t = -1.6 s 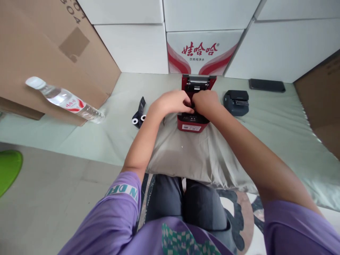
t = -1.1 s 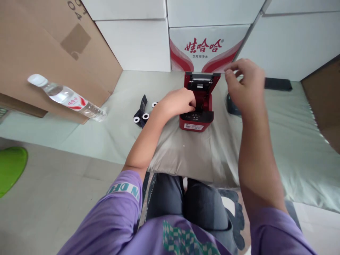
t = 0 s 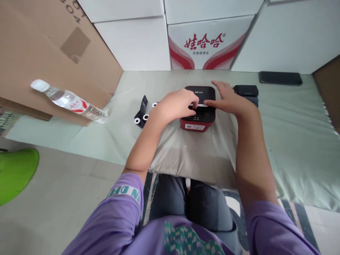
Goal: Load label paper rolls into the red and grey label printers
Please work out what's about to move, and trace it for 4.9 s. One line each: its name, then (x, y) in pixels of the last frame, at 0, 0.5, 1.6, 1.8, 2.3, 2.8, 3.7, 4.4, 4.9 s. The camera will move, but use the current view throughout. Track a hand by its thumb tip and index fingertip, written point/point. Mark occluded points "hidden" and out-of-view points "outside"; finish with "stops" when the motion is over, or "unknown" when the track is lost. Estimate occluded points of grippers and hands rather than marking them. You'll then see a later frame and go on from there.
left hand: (191, 111)/(195, 112) (193, 108)/(195, 110) (192, 103)/(193, 107) (189, 102)/(191, 104) (181, 113)/(175, 113) (183, 118)/(182, 117) (185, 124)/(184, 113) unknown
right hand: (203, 103)/(208, 83) (202, 104)/(206, 86) (204, 106)/(208, 85) (205, 108)/(206, 86) (204, 109)/(203, 86) (203, 109)/(205, 85) (203, 124)/(199, 87) (203, 118)/(199, 89) (203, 120)/(205, 82)

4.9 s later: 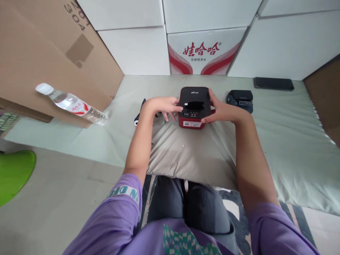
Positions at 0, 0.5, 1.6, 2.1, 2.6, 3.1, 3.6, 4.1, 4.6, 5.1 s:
red label printer: (194, 108) (194, 107) (195, 95) (196, 91) (195, 90) (193, 90) (194, 83) stops
grey label printer: (240, 101) (240, 101) (240, 101) (240, 101) (240, 101) (240, 101) (240, 101) (235, 100) (198, 117) (197, 118)
left hand: (186, 116)/(187, 109) (185, 117)/(187, 111) (183, 94)/(185, 98) (184, 90)/(187, 93) (198, 127)/(189, 115) (198, 132)/(190, 119) (198, 133)/(190, 121) (198, 133)/(190, 121) (188, 116)/(191, 117) (186, 116)/(186, 118)
right hand: (201, 123)/(203, 87) (198, 124)/(212, 85) (197, 102)/(203, 86) (199, 99)/(205, 85) unknown

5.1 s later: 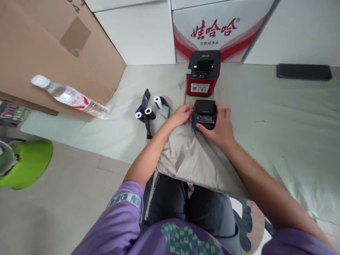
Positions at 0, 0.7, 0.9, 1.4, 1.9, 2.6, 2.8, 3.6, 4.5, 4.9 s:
thin crumpled black label roll: hidden hidden hidden hidden hidden (207, 109) (207, 107) (208, 90) (153, 86) (155, 88)
left hand: (192, 111)/(192, 113) (192, 112)/(193, 113) (192, 112)/(193, 114) (193, 112)/(194, 113) (196, 112)/(203, 99) (198, 101)/(197, 106) (197, 101)/(197, 106) (198, 100)/(198, 97) (154, 90)/(151, 87) (159, 91)/(151, 84)
right hand: (197, 125)/(215, 102) (207, 122)/(213, 104) (208, 121)/(212, 104) (207, 118)/(212, 102) (211, 110)/(208, 108) (208, 111)/(209, 106) (207, 113)/(208, 110) unknown

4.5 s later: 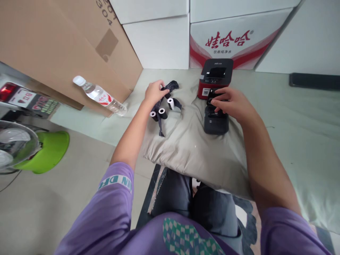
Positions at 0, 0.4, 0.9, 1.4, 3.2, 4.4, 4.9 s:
black label roll with white core: (163, 113) (163, 113) (158, 109) (219, 106) (217, 111) hidden hidden
left hand: (167, 92)/(165, 90) (172, 93)/(165, 86) (166, 113)/(166, 107) (222, 109)/(221, 102) (218, 130)/(219, 115) (213, 110)/(212, 106) (213, 111)/(212, 107)
right hand: (210, 102)/(211, 93) (212, 100)/(215, 92) (221, 95)/(221, 89) (224, 101)/(223, 99) (223, 110)/(219, 113) (217, 110)/(212, 106) (218, 113)/(213, 108)

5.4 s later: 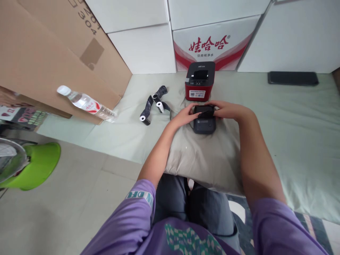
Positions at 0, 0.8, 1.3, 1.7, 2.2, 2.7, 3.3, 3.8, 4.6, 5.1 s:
red label printer: (200, 81) (200, 81) (200, 81) (200, 81) (201, 85) (203, 89) (197, 124) (198, 126) stops
grey label printer: (204, 119) (197, 117) (214, 109) (242, 94) (245, 97) stops
left hand: (201, 113)/(201, 106) (197, 107)/(199, 106) stops
right hand: (205, 114)/(201, 109) (190, 123)/(203, 99) (203, 111)/(227, 82) (234, 93)/(273, 71) unknown

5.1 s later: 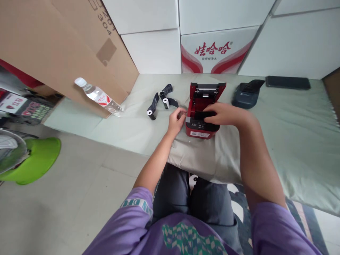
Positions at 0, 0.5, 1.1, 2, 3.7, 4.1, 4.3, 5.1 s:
black label roll with white core: (202, 115) (202, 115) (200, 113) (200, 114) (201, 114) (201, 114) (199, 111) (159, 123)
left hand: (186, 113)/(187, 114) (187, 113)/(187, 114) (187, 113)/(187, 114) (196, 110)/(200, 110) (191, 115)/(200, 114) (192, 114)/(200, 114) (194, 113)/(198, 113) (159, 126)/(159, 123)
right hand: (205, 121)/(204, 122) (205, 115)/(203, 116) (203, 116)/(201, 113) unknown

